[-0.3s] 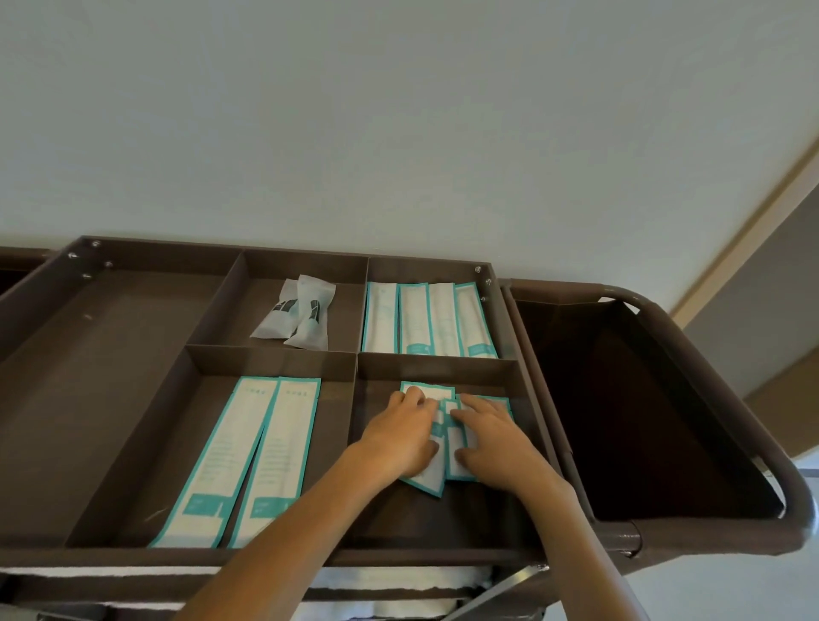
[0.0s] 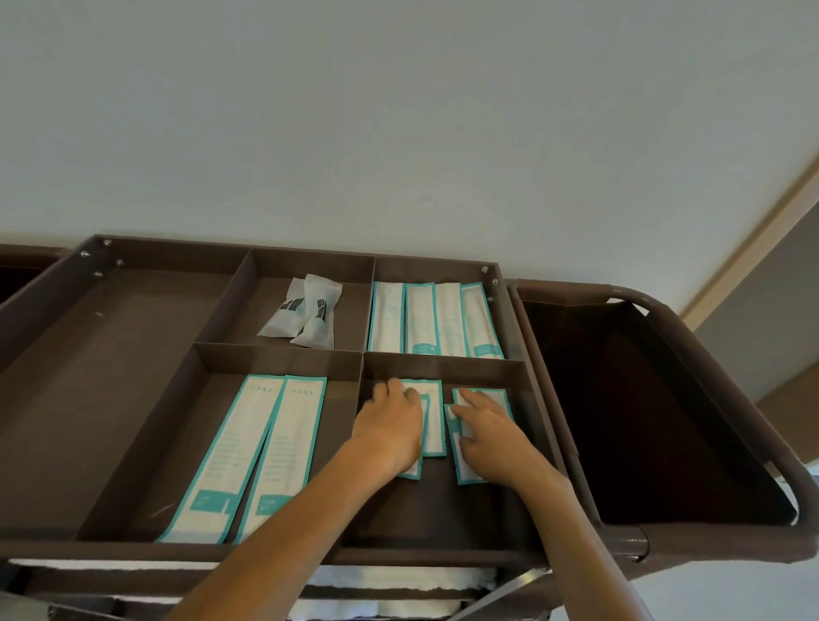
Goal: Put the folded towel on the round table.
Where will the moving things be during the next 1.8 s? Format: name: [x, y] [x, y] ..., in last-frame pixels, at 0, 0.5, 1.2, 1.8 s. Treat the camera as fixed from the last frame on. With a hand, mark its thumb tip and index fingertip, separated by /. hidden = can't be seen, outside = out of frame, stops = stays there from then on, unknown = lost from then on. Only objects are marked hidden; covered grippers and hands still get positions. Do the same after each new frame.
small white and teal packet: [399, 439] [380, 425] [380, 423] [377, 419]
small white and teal packet: [468, 443] [471, 444] [471, 415] [460, 416]
left hand: [406, 426]/[410, 385] [427, 432]/[432, 396] [437, 435]/[445, 398] [428, 443]/[436, 395]
right hand: [457, 431]/[447, 391] [460, 429]/[452, 392] [456, 446]/[458, 383] [463, 451]/[449, 386]

